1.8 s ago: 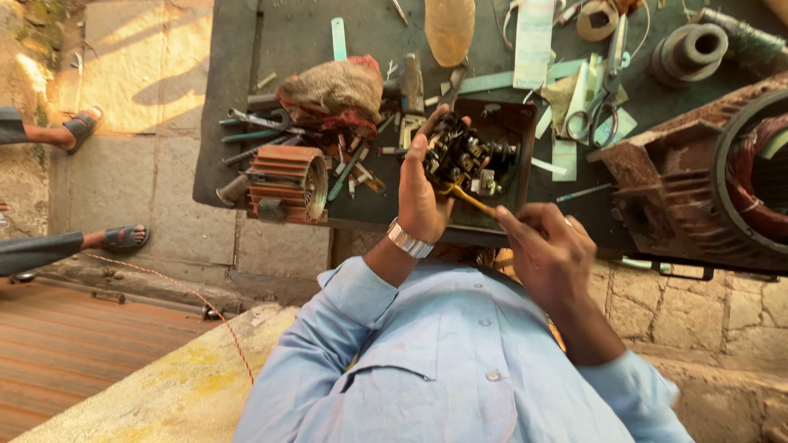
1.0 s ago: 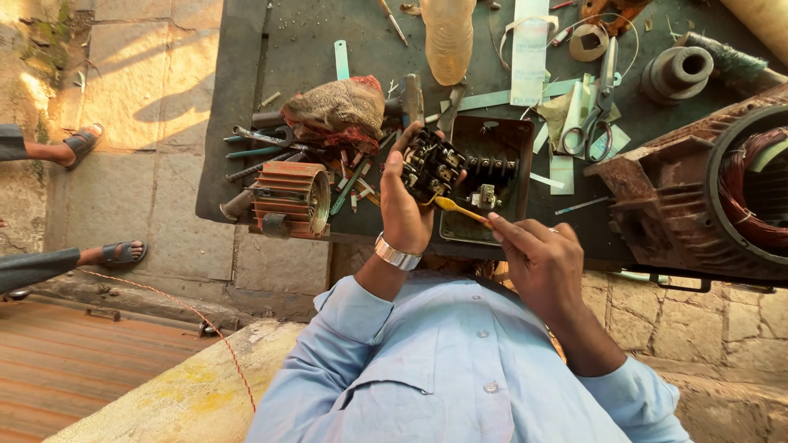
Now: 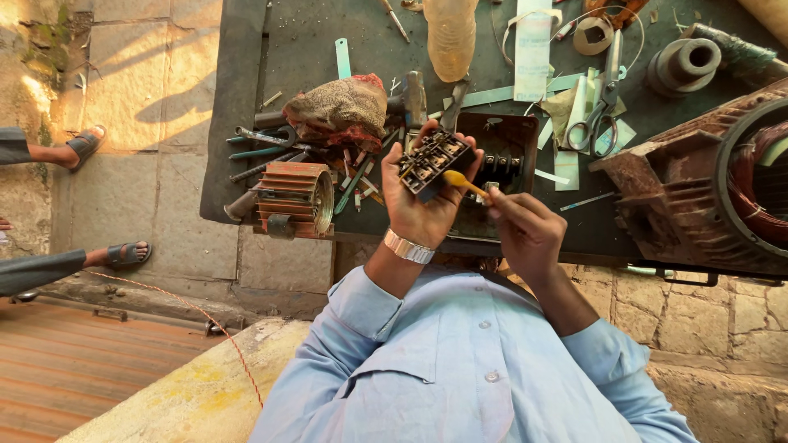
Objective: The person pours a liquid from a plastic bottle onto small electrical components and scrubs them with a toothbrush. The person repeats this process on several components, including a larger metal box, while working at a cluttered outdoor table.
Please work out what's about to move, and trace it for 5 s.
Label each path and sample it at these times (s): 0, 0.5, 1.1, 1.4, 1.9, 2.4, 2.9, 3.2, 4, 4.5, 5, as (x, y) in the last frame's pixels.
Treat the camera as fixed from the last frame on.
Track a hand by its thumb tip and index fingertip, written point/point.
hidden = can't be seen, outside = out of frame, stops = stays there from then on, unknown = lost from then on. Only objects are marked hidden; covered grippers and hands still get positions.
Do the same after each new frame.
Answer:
black contactor block with yellow wire: (436, 164) (437, 162) (457, 169) (451, 177) (465, 182) (467, 181) (450, 171) (456, 168) (538, 160) (507, 176) (486, 202)
yellow and pink toothbrush: (483, 193) (473, 202) (520, 178) (516, 204) (516, 184) (508, 158) (502, 169) (503, 179) (578, 156) (555, 183) (540, 196)
left hand: (395, 144)/(431, 124) (399, 141)/(436, 122) (425, 146)/(440, 134) (433, 161)/(450, 143) (451, 157)/(463, 140) (455, 160)/(463, 144) (437, 147)/(447, 134) (442, 151)/(451, 134) (516, 162)/(493, 128) (451, 150)/(504, 126) (434, 159)/(501, 154)
right hand: (486, 209)/(478, 198) (485, 210)/(478, 201) (529, 195)/(528, 174) (534, 216)/(526, 201) (537, 201)/(526, 185) (530, 184)/(521, 166) (522, 185)/(511, 172) (519, 202)/(513, 182) (537, 182)/(564, 155) (563, 200)/(558, 175) (560, 195)/(557, 187)

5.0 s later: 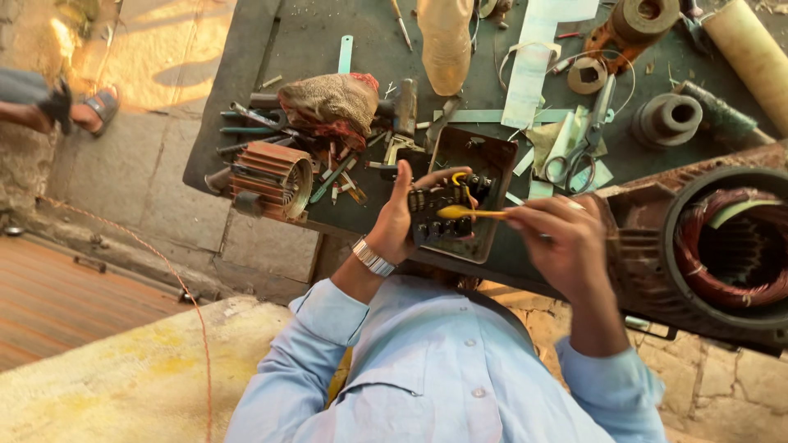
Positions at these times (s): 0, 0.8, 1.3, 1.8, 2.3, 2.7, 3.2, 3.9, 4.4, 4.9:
black contactor block with yellow wire: (441, 210) (410, 184) (407, 173) (437, 168) (436, 164) (428, 160) (428, 166) (417, 165) (413, 169) (418, 178)
yellow and pink toothbrush: (490, 214) (428, 177) (466, 181) (463, 190) (492, 185) (486, 190) (471, 189) (486, 193) (490, 200) (495, 183)
left hand: (396, 159)/(466, 168) (389, 128)/(444, 147) (383, 123)/(438, 137) (407, 116)/(463, 125) (405, 118)/(457, 118) (394, 118)/(446, 112) (386, 117)/(450, 121) (394, 134)/(430, 120) (393, 134)/(428, 118) (392, 145)/(440, 126)
right hand: (509, 217)/(506, 209) (457, 188)/(458, 180) (475, 187)/(475, 179) (485, 194)/(487, 189) (494, 191)/(495, 185) (496, 194)/(497, 188) (494, 193)/(493, 187) (498, 204)/(500, 194) (496, 206)/(497, 194) (506, 191)/(507, 179)

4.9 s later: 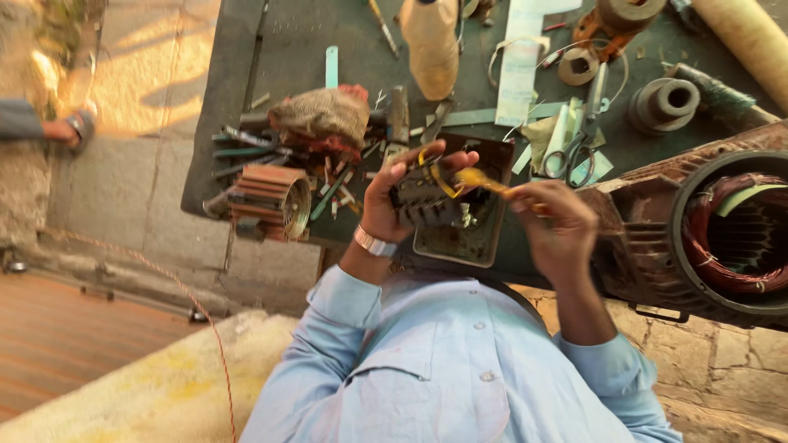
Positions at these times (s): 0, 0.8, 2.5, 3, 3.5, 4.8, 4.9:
black contactor block with yellow wire: (427, 194) (456, 193) (219, 202) (212, 201) (203, 206) (202, 225) (192, 226)
yellow and pink toothbrush: (502, 190) (484, 198) (341, 114) hidden hidden (326, 68) (374, 95)
dirty beige and red rag: (319, 121) (319, 121) (312, 113) (303, 70) (296, 57) hidden hidden
left hand: (398, 164)/(445, 140) (473, 207)/(481, 156) (240, 202)/(194, 168) (232, 204)/(190, 170) (223, 206)/(183, 177) (218, 223)/(176, 194) (208, 225)/(170, 195)
right hand: (514, 196)/(515, 185) (517, 202)/(518, 198) (357, 126)/(321, 95) (347, 64)/(310, 52) (332, 71)/(338, 70) (346, 75)/(333, 73) (393, 99)/(398, 99)

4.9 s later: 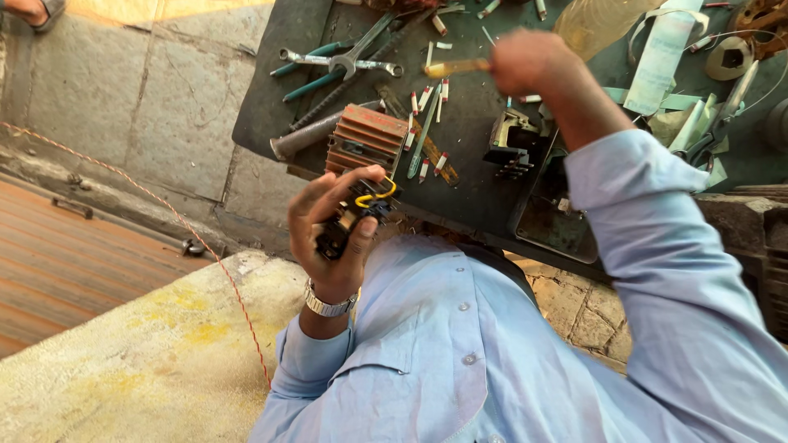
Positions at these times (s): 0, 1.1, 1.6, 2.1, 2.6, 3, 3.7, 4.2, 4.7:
black contactor block with yellow wire: (353, 218) (374, 223) (358, 222) (362, 221) (358, 217) (363, 195) (481, 125) (465, 71) (467, 85)
yellow and pink toothbrush: (478, 65) (435, 39) (445, 91) (464, 61) (606, 7) (684, 101) outside outside outside
thin green metal blade: (425, 128) (426, 126) (435, 100) (442, 80) (411, 81) stops
left hand: (372, 218)/(329, 174) (395, 224)/(353, 178) (376, 222)/(327, 180) (381, 219)/(337, 178) (378, 217)/(331, 174) (380, 211)/(329, 158) (505, 126)/(485, 91) (486, 76)/(452, 35) (490, 174)/(537, 118)
right hand: (501, 75)/(502, 76) (439, 67)/(399, 62) (437, 133)/(406, 124) (463, 87)/(446, 78) (552, 41)/(527, 8) (699, 119)/(689, 94) (618, 204)/(652, 233) (653, 241)/(681, 257) (671, 238)/(681, 200)

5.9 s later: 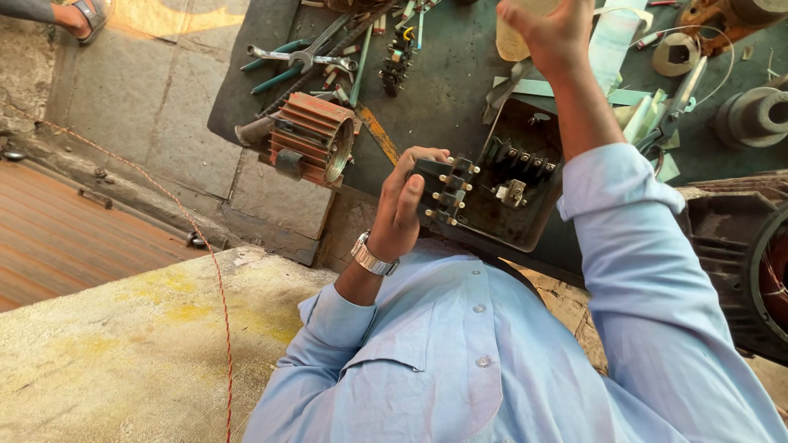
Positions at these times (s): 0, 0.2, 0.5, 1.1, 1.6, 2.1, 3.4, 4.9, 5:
plastic bottle with blue cap: (527, 25) (566, 50) (673, 121) outside outside outside outside outside outside
black contact carrier with metal bracket: (446, 188) (446, 196) (484, 183) (555, 195) (564, 182) (564, 178) (552, 178) (550, 183) (550, 185)
left hand: (417, 176)/(441, 162) (421, 178)/(436, 170) (458, 176)/(471, 147) (529, 215)/(563, 164) (538, 207)/(567, 151) (543, 204)/(565, 148) (531, 193)/(549, 142) (526, 200)/(548, 149) (529, 201)/(548, 150)

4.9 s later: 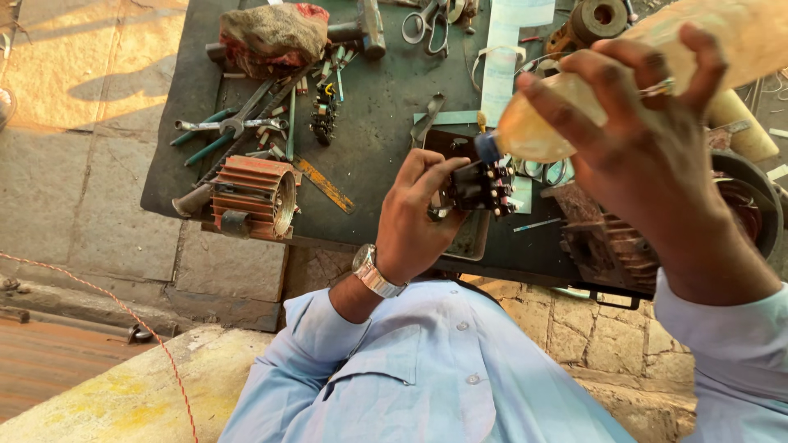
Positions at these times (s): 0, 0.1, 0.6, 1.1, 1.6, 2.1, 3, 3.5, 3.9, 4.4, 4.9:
plastic bottle with blue cap: (646, 76) (639, 77) (633, 86) (644, 92) (678, 128) (683, 138) (679, 133) (681, 133) (667, 134) (657, 136) (653, 138)
black contact carrier with metal bracket: (477, 188) (477, 190) (475, 192) (473, 198) (458, 177) (459, 170) stops
left hand: (460, 207)/(465, 158) (463, 207)/(465, 160) (457, 204)/(457, 160) (455, 208)/(458, 165) (453, 199)/(448, 155) (452, 188)/(447, 150) (451, 189)/(445, 153) (454, 190)/(449, 154) (457, 180)/(455, 152) (460, 185)/(461, 150) (461, 190)/(461, 151)
right hand: (586, 114)/(526, 94) (572, 117)/(516, 101) (560, 134)/(492, 120) (573, 132)/(517, 111) (619, 162)/(580, 133) (640, 165)/(585, 131) (647, 152)/(575, 127) (648, 163)/(575, 128) (625, 171)/(557, 140) (602, 176)/(551, 149) (593, 178)/(541, 150)

